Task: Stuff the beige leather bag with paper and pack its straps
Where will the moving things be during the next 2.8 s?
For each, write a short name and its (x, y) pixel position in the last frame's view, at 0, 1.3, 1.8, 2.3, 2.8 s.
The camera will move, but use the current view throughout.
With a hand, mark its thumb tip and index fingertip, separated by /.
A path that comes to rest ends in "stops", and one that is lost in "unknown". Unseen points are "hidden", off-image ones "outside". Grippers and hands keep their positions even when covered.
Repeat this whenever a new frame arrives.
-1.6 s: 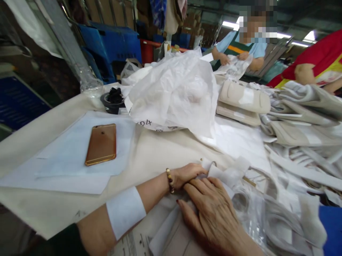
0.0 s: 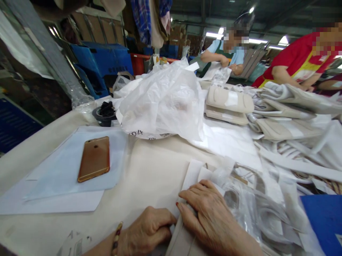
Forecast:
white foam wrapping strip: (185, 191) (202, 174) (203, 172) (204, 172) (201, 173)
beige leather bag with wrapped straps: (238, 228) (238, 228) (238, 228) (238, 228) (235, 237)
left hand: (164, 234)/(169, 237) (203, 183)/(204, 183) (202, 179)/(201, 175) (209, 170)/(208, 173) (196, 216)/(183, 178)
right hand: (182, 202)/(184, 211) (177, 206)/(178, 196) (176, 203)/(181, 195) (178, 199)/(183, 197) (185, 189)/(185, 189)

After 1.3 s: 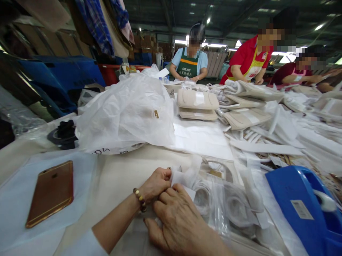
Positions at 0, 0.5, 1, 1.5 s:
beige leather bag with wrapped straps: (216, 220) (216, 220) (216, 220) (214, 234)
left hand: (176, 188)/(178, 188) (176, 184)/(176, 181) (182, 173)/(183, 176) (170, 227)/(160, 188)
right hand: (149, 223)/(152, 211) (149, 219)/(156, 207) (151, 214)/(159, 209) (158, 201)/(160, 200)

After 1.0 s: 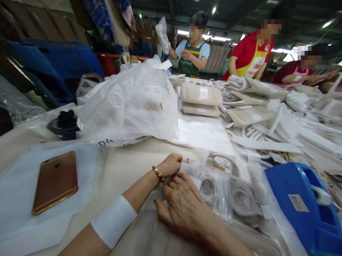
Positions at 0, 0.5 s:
left hand: (187, 166)/(187, 169) (176, 216)/(164, 179)
right hand: (157, 203)/(164, 199) (164, 191)/(164, 190)

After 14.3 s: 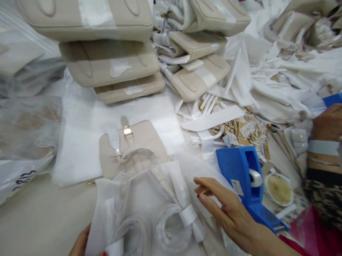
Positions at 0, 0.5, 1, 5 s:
beige leather bag with wrapped straps: hidden hidden (149, 235) outside
right hand: (201, 199)/(193, 181) (213, 221)/(204, 205) outside/(196, 224) outside/(192, 252)

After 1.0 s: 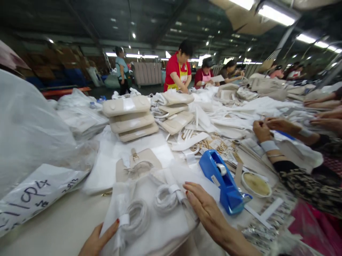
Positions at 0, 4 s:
beige leather bag with wrapped straps: (150, 210) outside
left hand: (117, 220)/(113, 221) outside
right hand: (187, 192)/(179, 188) (189, 243)/(185, 230)

